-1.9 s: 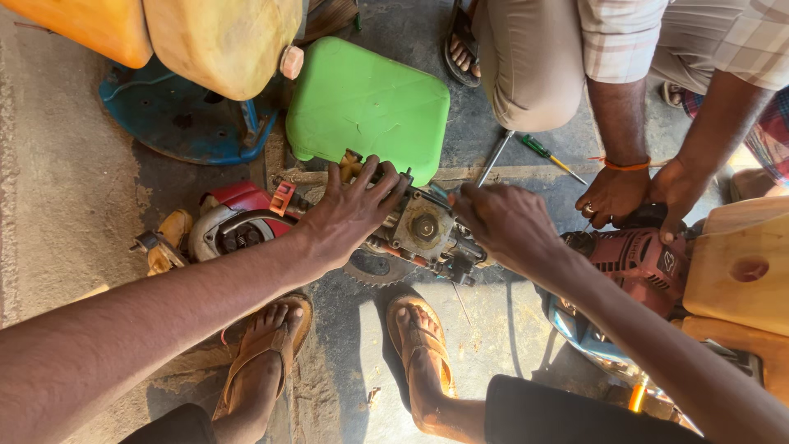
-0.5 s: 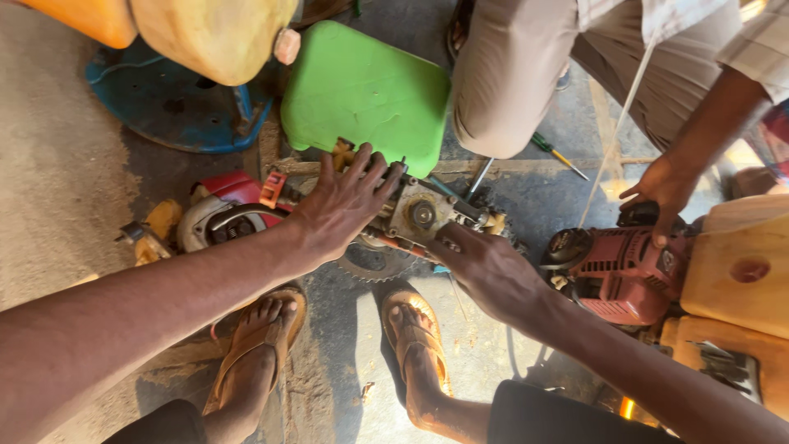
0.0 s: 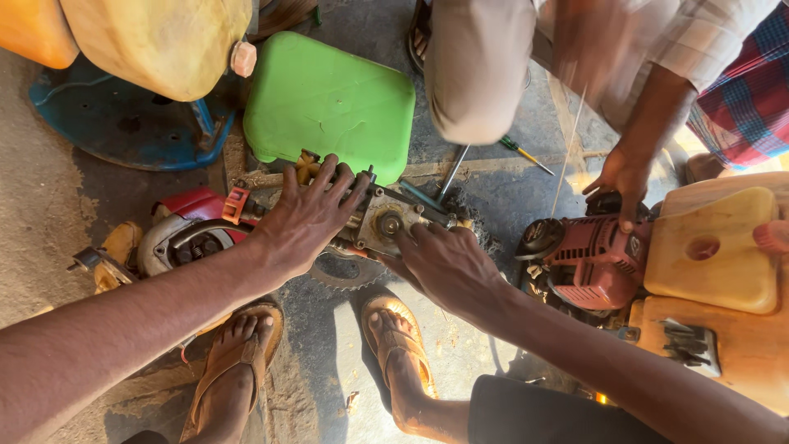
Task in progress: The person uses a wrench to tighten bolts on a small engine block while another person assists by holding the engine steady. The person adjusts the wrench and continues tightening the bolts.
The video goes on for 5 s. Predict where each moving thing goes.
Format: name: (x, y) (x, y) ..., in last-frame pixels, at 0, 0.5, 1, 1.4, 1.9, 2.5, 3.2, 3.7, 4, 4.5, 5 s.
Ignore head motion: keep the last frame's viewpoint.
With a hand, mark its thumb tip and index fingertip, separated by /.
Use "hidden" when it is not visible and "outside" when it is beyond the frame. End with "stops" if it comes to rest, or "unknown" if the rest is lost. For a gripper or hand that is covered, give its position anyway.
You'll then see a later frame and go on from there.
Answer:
right hand: (398, 263)/(411, 245) (406, 273)/(417, 253) (421, 266)/(408, 255) (413, 269)/(412, 261) (411, 275)/(408, 257) (404, 273)/(408, 254) (407, 271)/(400, 254) (420, 264)/(403, 254) (419, 269)/(403, 250) (423, 258)/(410, 230) (406, 259)/(416, 255)

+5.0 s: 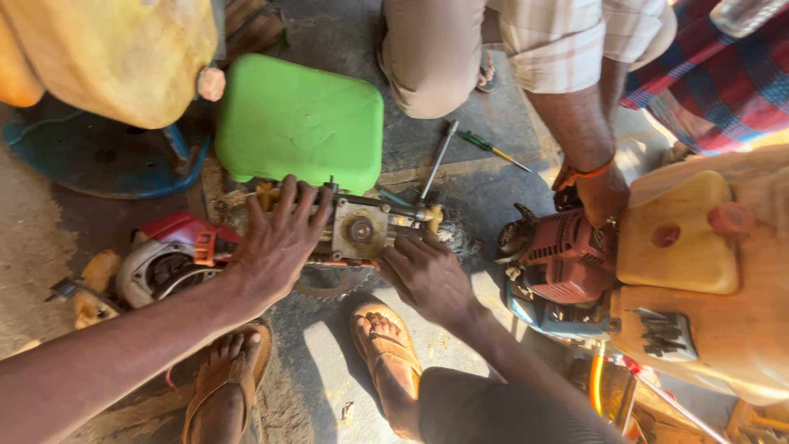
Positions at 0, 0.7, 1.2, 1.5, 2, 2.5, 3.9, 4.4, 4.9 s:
steel T-handle socket wrench: hidden (464, 421) (544, 389) (627, 349) (588, 226) (555, 184) (482, 164) (487, 129) (518, 161)
left hand: (288, 244)/(323, 185) (295, 268)/(319, 191) (287, 248)/(320, 185) (286, 250)/(322, 186) (289, 240)/(327, 186) (292, 232)/(327, 184) (291, 242)/(324, 181) (288, 258)/(323, 183) (290, 261)/(324, 186)
right hand: (380, 267)/(390, 262) (459, 423)/(466, 398) (568, 356)/(554, 338) (773, 343)/(721, 344) (757, 223)/(682, 274) (706, 141)/(629, 169) (552, 81)/(553, 149) (547, 157)/(518, 41) (559, 152)/(644, 87)

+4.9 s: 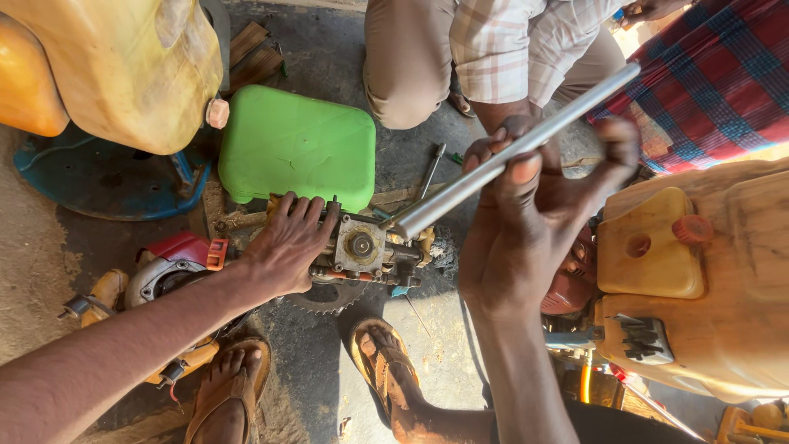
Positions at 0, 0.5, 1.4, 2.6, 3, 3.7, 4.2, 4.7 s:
metal engine pump block: (355, 247) (354, 246) (351, 245) (357, 238) (355, 230) (355, 234) stops
steel T-handle socket wrench: (493, 170) (463, 188) (486, 195) (440, 187) (525, 231) (511, 241) (508, 216) (486, 249)
left hand: (294, 273)/(326, 201) (295, 267)/(324, 200) (340, 293)/(333, 192) (340, 285)/(325, 195) stops
right hand: (521, 162)/(586, 111) (441, 200)/(469, 159) (472, 194)/(507, 180) (448, 180)/(469, 185) (558, 215)/(574, 197) (537, 229)/(542, 210) (545, 224)/(545, 210) (568, 212)/(526, 253)

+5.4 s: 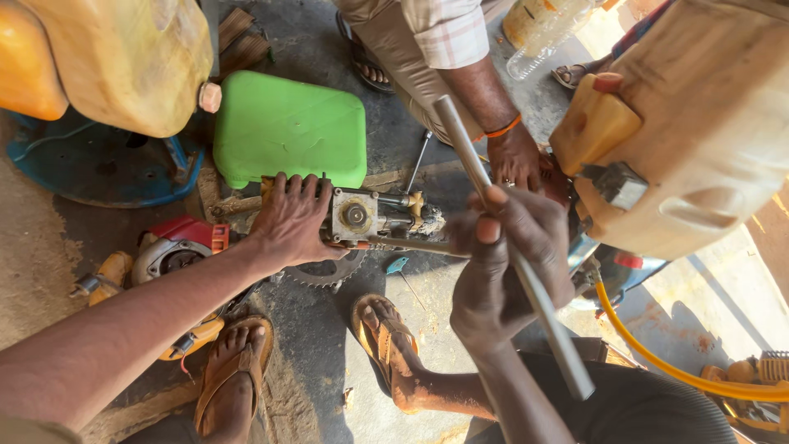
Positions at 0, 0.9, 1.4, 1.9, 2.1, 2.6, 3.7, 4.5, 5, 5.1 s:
metal engine pump block: (350, 216) (349, 219) (350, 218) (350, 217) (345, 211) (339, 218) (338, 202) stops
steel T-handle socket wrench: (487, 247) (466, 238) (463, 238) (465, 230) (452, 227) (469, 225) (533, 238) (535, 209) stops
left hand: (341, 263)/(320, 178) (341, 265)/(319, 181) (348, 261)/(321, 177) (344, 261)/(317, 178) (343, 261)/(316, 176) (337, 265)/(315, 174) (351, 253)/(295, 179) (353, 244)/(287, 190) (354, 242)/(286, 196) (354, 242)/(288, 187)
right hand: (485, 235)/(492, 201) (476, 340)/(466, 265) (452, 301)/(468, 252) (455, 235)/(481, 217) (450, 221)/(475, 222) (460, 219)/(482, 227) (520, 274)/(553, 236) (529, 211)/(557, 207) (524, 195)/(554, 214) (523, 199)/(548, 211)

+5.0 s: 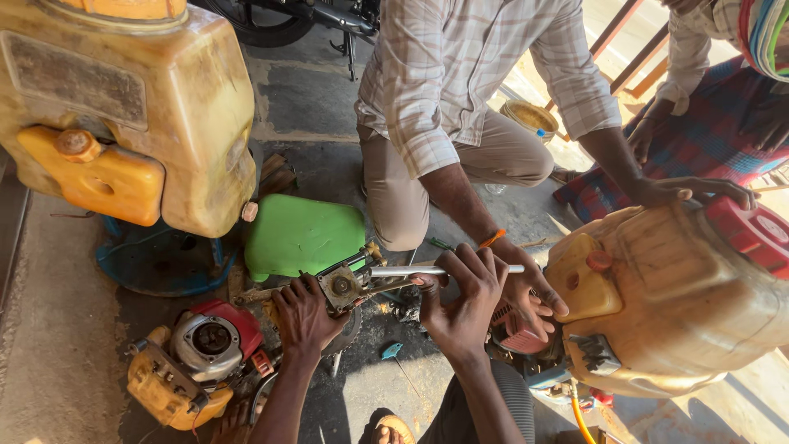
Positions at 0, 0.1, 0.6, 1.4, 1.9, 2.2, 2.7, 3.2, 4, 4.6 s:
metal engine pump block: (338, 286) (337, 284) (337, 285) (330, 271) (334, 251) (324, 230) (328, 233) (335, 229) (332, 281) (350, 281)
steel T-handle socket wrench: (425, 273) (424, 271) (407, 264) (365, 264) (499, 283) (488, 314) (489, 290) (490, 290) (492, 290) outside
left hand: (350, 315)/(300, 278) (350, 315)/(303, 271) (350, 322)/(305, 271) (383, 299)/(381, 278) (340, 277)/(319, 227) (331, 245)/(310, 205) (326, 253)/(327, 214) (345, 246)/(336, 202) (352, 328)/(353, 292) (366, 285)/(357, 277)
right hand: (414, 265)/(443, 278) (414, 268)/(439, 276) (417, 274)/(437, 265) (403, 272)/(414, 267) (512, 276)/(523, 284) (501, 275)/(507, 275) (496, 266)/(502, 276) (501, 264)/(511, 276) (508, 258)/(516, 270) (573, 428)/(562, 430)

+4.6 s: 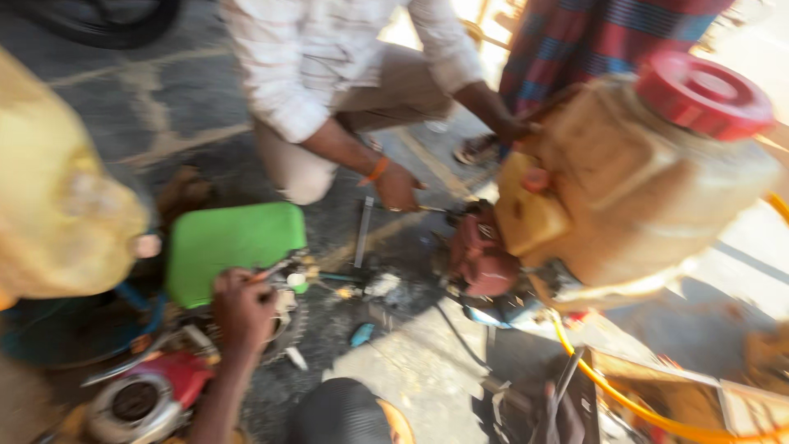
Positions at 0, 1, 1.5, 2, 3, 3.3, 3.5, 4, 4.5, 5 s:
metal engine pump block: (259, 296) hidden hidden hidden (264, 302) (264, 305) (265, 303) (261, 309) (261, 308) (255, 323)
steel T-handle socket wrench: (561, 388) outside (442, 433) (442, 433) (442, 433) (442, 433) (442, 433) (442, 433) hidden hidden
slim dark T-handle socket wrench: hidden outside outside outside (439, 358) (435, 362) (435, 358) (405, 304) (400, 286) (364, 282)
right hand: (535, 370)/(527, 375) outside outside outside (457, 422)/(449, 443) (452, 416)/outside (452, 411)/(447, 437) (422, 338)/(424, 350) (404, 324)/(409, 315) (341, 273)/(337, 269)

